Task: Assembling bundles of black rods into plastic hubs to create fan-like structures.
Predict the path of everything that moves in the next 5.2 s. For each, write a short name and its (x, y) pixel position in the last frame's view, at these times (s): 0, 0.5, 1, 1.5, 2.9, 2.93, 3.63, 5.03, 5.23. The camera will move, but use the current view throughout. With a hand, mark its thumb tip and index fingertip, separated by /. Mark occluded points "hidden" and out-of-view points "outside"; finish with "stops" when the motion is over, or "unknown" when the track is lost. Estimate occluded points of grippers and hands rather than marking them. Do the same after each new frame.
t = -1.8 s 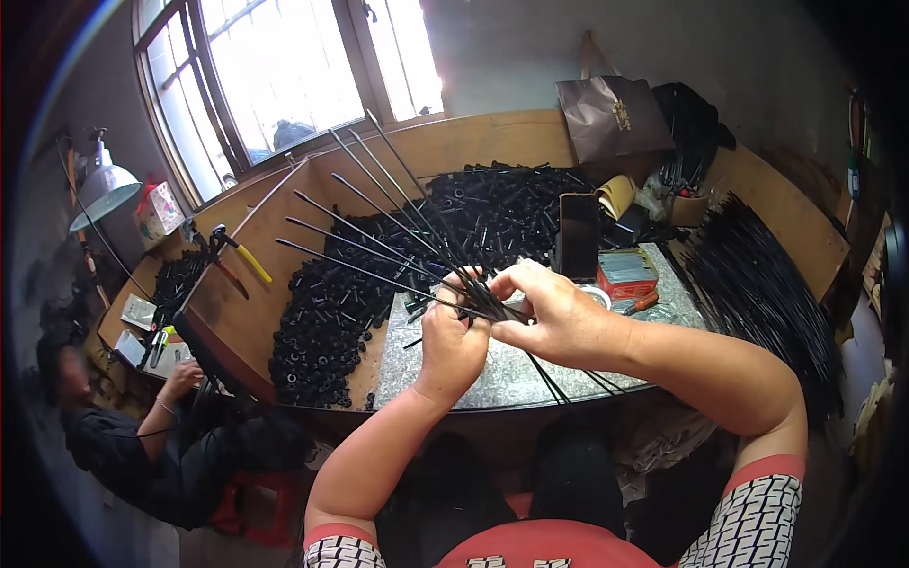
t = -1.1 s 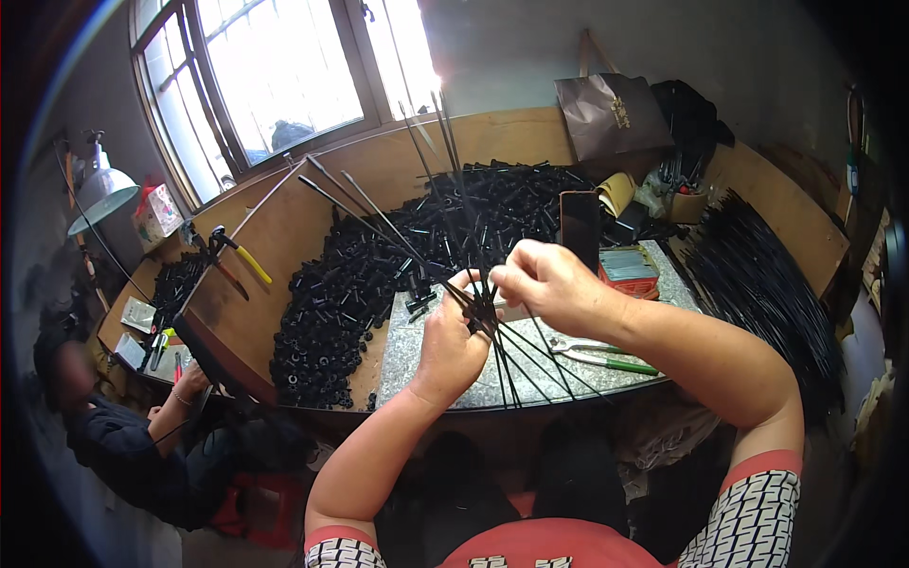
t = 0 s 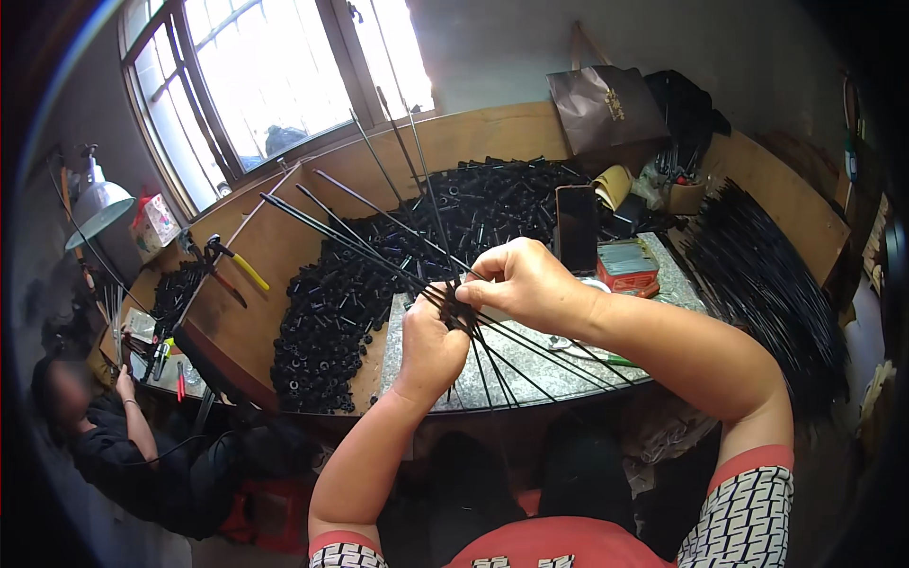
bundle of black umbrella ribs: (452, 302) (437, 301) (462, 302) (446, 304) (488, 295) (488, 296) (449, 248) (506, 366) (508, 369)
left hand: (468, 305)/(468, 296) (461, 305)/(452, 306) (460, 313)/(466, 288) (463, 321)/(463, 286) (504, 300)/(509, 280) (502, 302)/(508, 282) (472, 241)/(474, 224) (531, 420)/(518, 376) (529, 423)/(521, 380)
right hand: (461, 292)/(472, 298) (553, 124)/(551, 139) (496, 263)/(491, 246) (511, 332)/(513, 311) (559, 326)/(556, 333) (549, 331)/(544, 337) (524, 409)/(512, 415) (588, 552)/(567, 555) (587, 559)/outside

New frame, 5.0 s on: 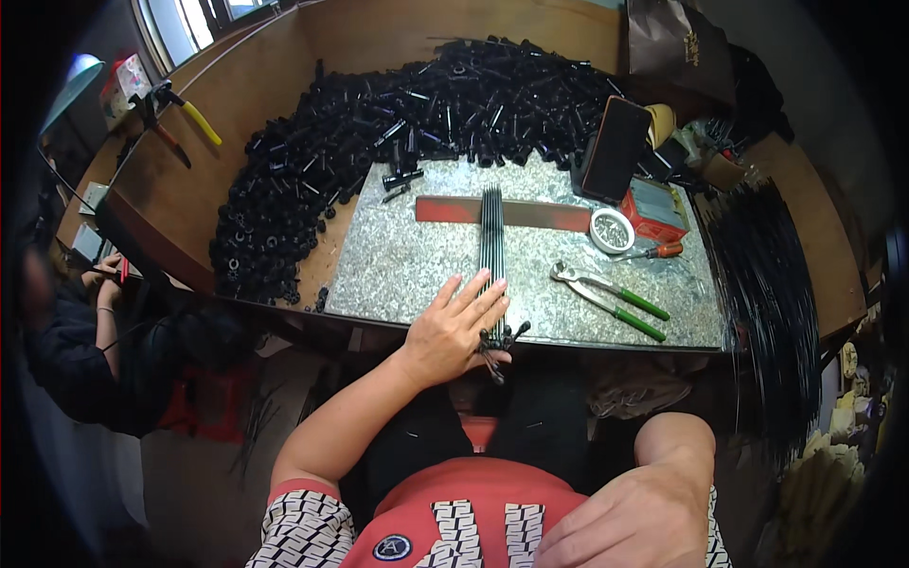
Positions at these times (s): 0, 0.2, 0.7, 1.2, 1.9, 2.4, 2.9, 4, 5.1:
left hand: (507, 357)/(505, 301) (504, 361)/(507, 307) (498, 358)/(500, 302) (497, 355)/(511, 298) (490, 362)/(498, 288) (484, 361)/(497, 284) (503, 357)/(509, 283) unknown
right hand: outside outside (613, 385)/(599, 366) (512, 365)/(511, 338) (653, 208)/(652, 209) (652, 209)/(649, 206) (543, 206)/(542, 203) (537, 204)/(528, 198) (534, 204)/(526, 198)

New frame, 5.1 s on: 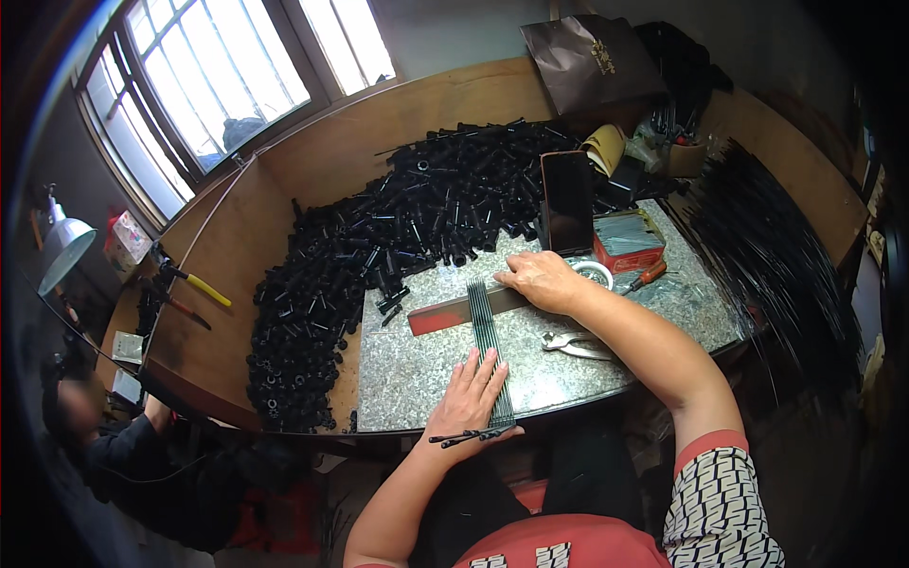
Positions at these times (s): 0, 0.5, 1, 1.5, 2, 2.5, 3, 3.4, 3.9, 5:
thin metal wire: hidden hidden hidden hidden (611, 206) (499, 286) (495, 287) (493, 287) (487, 287) hidden
right hand: (514, 282)/(506, 278) (518, 269)/(518, 270) (504, 284)/(504, 282) (626, 230)/(627, 228) (629, 223)/(628, 215) (525, 278)/(505, 271) (521, 276)/(503, 268) (520, 276)/(501, 269) (510, 278)/(492, 269) (579, 231)/(562, 223)

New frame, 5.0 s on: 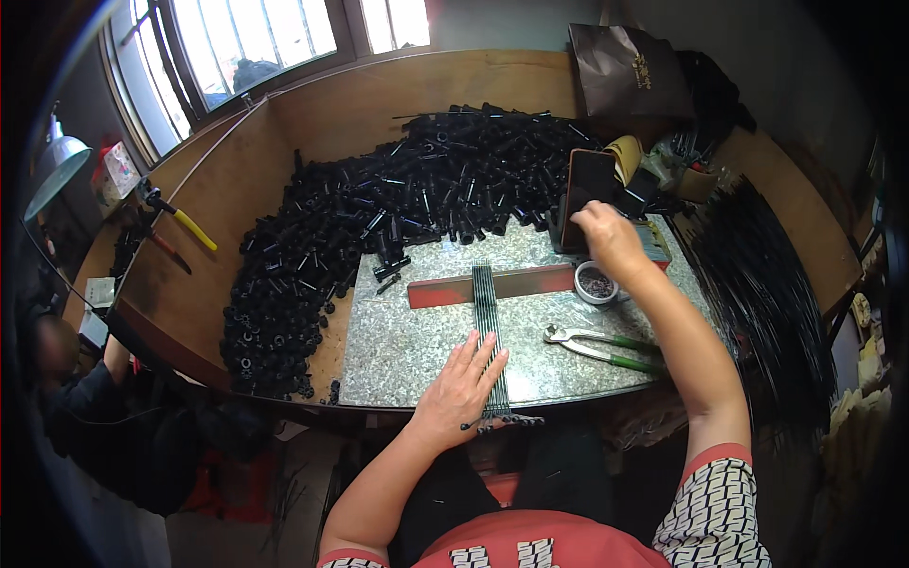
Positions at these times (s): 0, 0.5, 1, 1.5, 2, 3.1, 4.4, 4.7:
bundle of black umbrella ribs: (489, 349) (489, 346) (492, 394) (499, 387) (500, 390) (504, 394) (508, 404) (512, 397)
left hand: (507, 419)/(503, 352) (514, 420)/(506, 348) (532, 426)/(542, 355) (524, 396)/(530, 366) (529, 392)/(530, 368) (530, 398)/(529, 380) (545, 429)/(534, 389) (501, 438)/(509, 369)
right hand: (593, 230)/(579, 219) (650, 240)/(647, 238) (611, 291)/(608, 280) (599, 379)/(572, 372) (598, 378)/(565, 371) (606, 386)/(566, 375) (539, 432)/(517, 412) (529, 422)/(533, 403)

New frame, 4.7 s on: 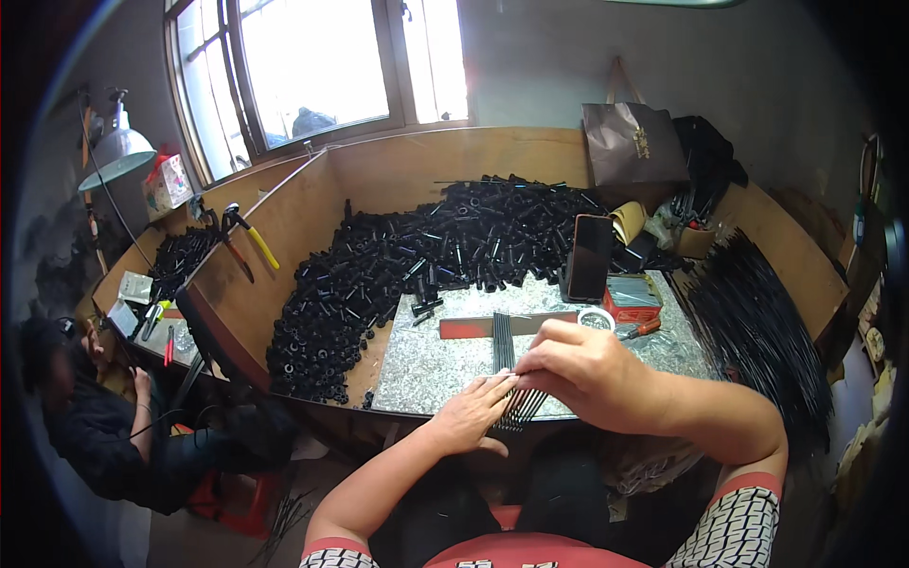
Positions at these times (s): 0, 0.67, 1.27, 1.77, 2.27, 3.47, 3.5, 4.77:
bundle of black umbrella ribs: (517, 398) (550, 341) (482, 419) (594, 340) (511, 427) (525, 436) (524, 436) (517, 458)
left hand: (507, 450)/(518, 391) (552, 382)/(548, 377) (446, 401)/(454, 400) (534, 466)/(545, 460) (524, 475)/(537, 461) (547, 452)/(569, 411) (558, 471)/(595, 426) (388, 320)/(381, 316)
right hand: (525, 387)/(527, 368) (605, 84)/(592, 78) (529, 415)/(498, 418) (542, 376)/(541, 387) (496, 463)/(498, 465) (505, 448)/(505, 452) (507, 448)/(507, 452) (511, 433)/(510, 441)

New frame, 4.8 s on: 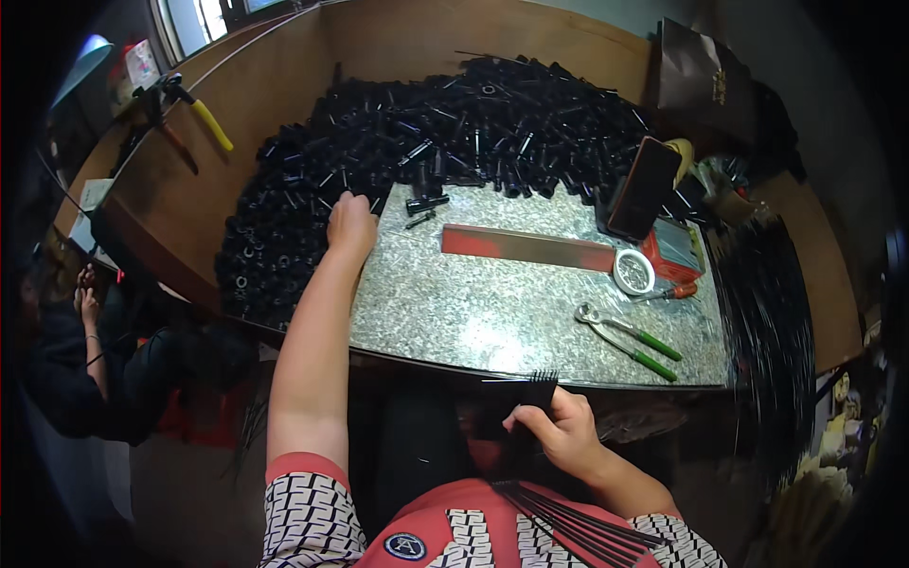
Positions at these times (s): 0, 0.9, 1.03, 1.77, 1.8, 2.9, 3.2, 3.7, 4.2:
black plastic hub: hidden (470, 303) (478, 305) (476, 316) (477, 316) (497, 341) (503, 348) (503, 355) (500, 357)
thin metal wire: (523, 375) hidden hidden hidden hidden (514, 358) stops
left hand: (370, 216)/(363, 211) (483, 301)/(482, 272) (489, 306)/(488, 275) (472, 310)/(492, 304) (473, 310)/(493, 305) (491, 339)/(507, 317) (496, 346)/(514, 322) (501, 364)/(517, 340) (510, 377)/(512, 345)
right hand: (523, 408)/(518, 415) (518, 410)/(513, 418) (515, 410)/(509, 419) (516, 398)/(509, 411) (515, 399)/(508, 411) (510, 395)/(504, 407) (507, 395)/(503, 403) (506, 395)/(500, 396) (502, 402)/(502, 394)

